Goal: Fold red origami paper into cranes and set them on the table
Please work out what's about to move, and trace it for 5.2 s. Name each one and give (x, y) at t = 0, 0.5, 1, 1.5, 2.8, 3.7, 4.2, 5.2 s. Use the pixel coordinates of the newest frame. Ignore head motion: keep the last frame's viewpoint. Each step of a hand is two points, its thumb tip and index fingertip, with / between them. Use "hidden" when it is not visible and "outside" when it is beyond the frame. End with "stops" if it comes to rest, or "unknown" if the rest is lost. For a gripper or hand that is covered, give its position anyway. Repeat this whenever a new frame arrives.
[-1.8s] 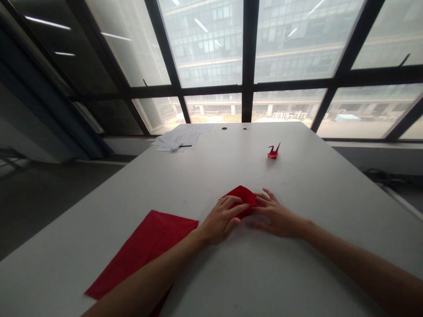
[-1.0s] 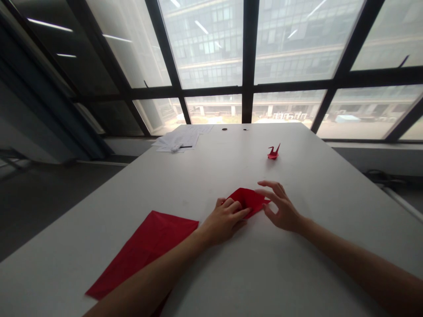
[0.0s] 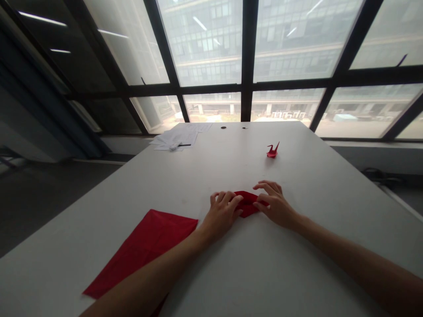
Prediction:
partly folded red origami paper: (245, 203) (245, 198) (242, 197) stops
left hand: (240, 210)/(243, 203) (240, 211)/(241, 208) (245, 217)/(242, 211) (243, 213)/(243, 210) (241, 207)/(242, 206) (247, 230)/(248, 204) (248, 227)/(249, 206) unknown
right hand: (256, 202)/(258, 207) (258, 199)/(259, 197) (255, 211)/(247, 212) (255, 211)/(247, 213) (254, 216)/(242, 203) (257, 212)/(247, 193) (263, 195)/(255, 181) (265, 198)/(260, 196)

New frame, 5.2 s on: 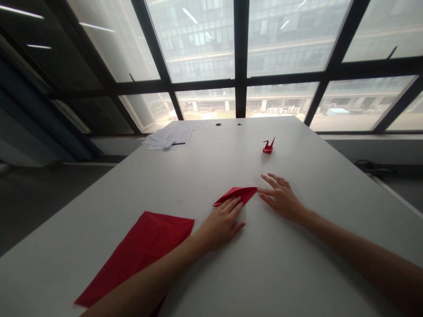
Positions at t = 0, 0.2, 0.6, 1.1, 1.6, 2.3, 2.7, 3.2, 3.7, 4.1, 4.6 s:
partly folded red origami paper: (237, 194) (237, 195) (237, 193) (237, 195) (238, 199) (236, 200) (235, 200) (244, 213) (242, 221) stops
right hand: (262, 193)/(257, 192) (264, 191)/(260, 191) (265, 190)/(257, 181) (256, 198)/(248, 190) (254, 203)/(247, 193) (251, 209)/(250, 187) (241, 213)/(239, 192) (251, 199)/(249, 188) (249, 202)/(247, 197) (246, 200)/(242, 191) (240, 197)/(239, 199)

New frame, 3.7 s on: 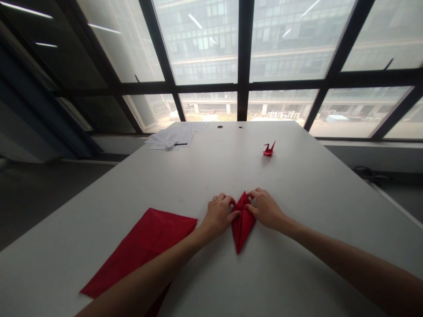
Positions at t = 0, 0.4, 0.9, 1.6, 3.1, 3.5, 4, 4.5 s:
partly folded red origami paper: (242, 221) (242, 220) (241, 222) (244, 233) (250, 238) (249, 240) (247, 233) (249, 232)
left hand: (238, 212)/(236, 206) (237, 208)/(234, 192) (238, 200)/(242, 202) (238, 200)/(238, 212) (239, 202)/(239, 209) (240, 204)/(240, 208) (235, 200)/(235, 205) (234, 198)/(237, 204)
right hand: (249, 203)/(247, 198) (246, 201)/(242, 192) (241, 197)/(239, 199) (239, 199)/(239, 203) (241, 200)/(239, 205) (239, 201)/(238, 205) (235, 210)/(240, 218) (235, 211)/(239, 218)

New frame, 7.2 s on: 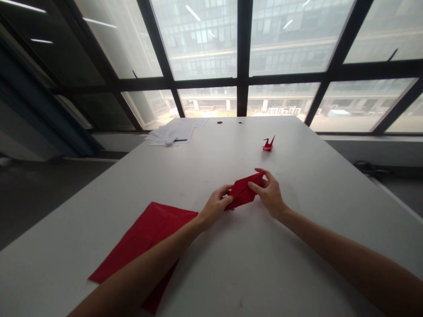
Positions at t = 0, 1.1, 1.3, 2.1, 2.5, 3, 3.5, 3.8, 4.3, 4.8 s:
partly folded red origami paper: (243, 191) (245, 188) (247, 188) (248, 192) (250, 188) (254, 189) (255, 192) (254, 191) (257, 190) (259, 190)
left hand: (237, 198)/(239, 187) (242, 207)/(241, 187) (241, 205)/(239, 186) (238, 212)/(239, 190) (239, 204)/(238, 183) (249, 195)/(251, 194) (249, 195)/(248, 198) (247, 191)/(252, 187) (257, 215)/(257, 190) (246, 199)/(240, 181)
right hand: (249, 182)/(255, 169) (251, 196)/(247, 187) (254, 198)/(251, 186) (255, 205)/(254, 187) (255, 201)/(256, 184) (256, 200)/(255, 187) (261, 199)/(259, 199) (262, 193)/(260, 197) (263, 192)/(258, 188) (260, 199)/(258, 190)

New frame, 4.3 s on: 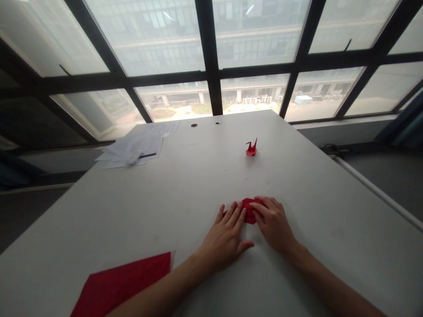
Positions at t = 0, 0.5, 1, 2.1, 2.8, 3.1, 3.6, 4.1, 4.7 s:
partly folded red origami paper: (249, 210) (250, 208) (249, 208) (247, 213) (240, 226) (239, 226) (239, 220) (239, 224) (233, 231)
left hand: (253, 244)/(249, 210) (238, 222)/(227, 200) (242, 228)/(238, 207) (240, 227)/(242, 212) (237, 222)/(241, 212) (237, 222)/(243, 213) (240, 225)/(245, 218) (237, 224)/(246, 221) (238, 222)/(240, 215)
right hand: (256, 211)/(249, 207) (254, 220)/(249, 208) (253, 220)/(249, 208) (252, 223)/(249, 214) (247, 230)/(242, 222) (248, 227)/(243, 220) (247, 229)/(242, 221) (255, 213)/(250, 204) (254, 213)/(251, 205)

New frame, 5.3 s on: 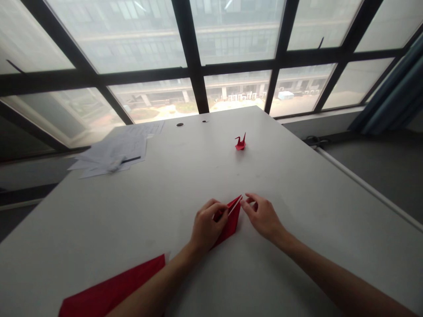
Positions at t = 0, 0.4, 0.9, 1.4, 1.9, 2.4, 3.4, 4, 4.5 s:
partly folded red origami paper: (227, 225) (227, 225) (226, 233) (226, 244) (227, 246) (228, 247) (230, 248) (231, 218) (229, 213)
left hand: (226, 211)/(230, 211) (226, 211)/(230, 211) (229, 211)/(234, 203) (231, 212)/(232, 210) (231, 212)/(232, 212) (232, 213)/(232, 212) (232, 211)/(230, 209) (230, 207)/(232, 206) (230, 206)/(231, 201)
right hand: (242, 200)/(241, 197) (238, 198)/(235, 200) (238, 202)/(236, 206) (234, 210)/(231, 215) (233, 211)/(229, 214) (233, 211)/(228, 213) (232, 209)/(229, 213) (238, 200)/(235, 197) (238, 205)/(237, 203)

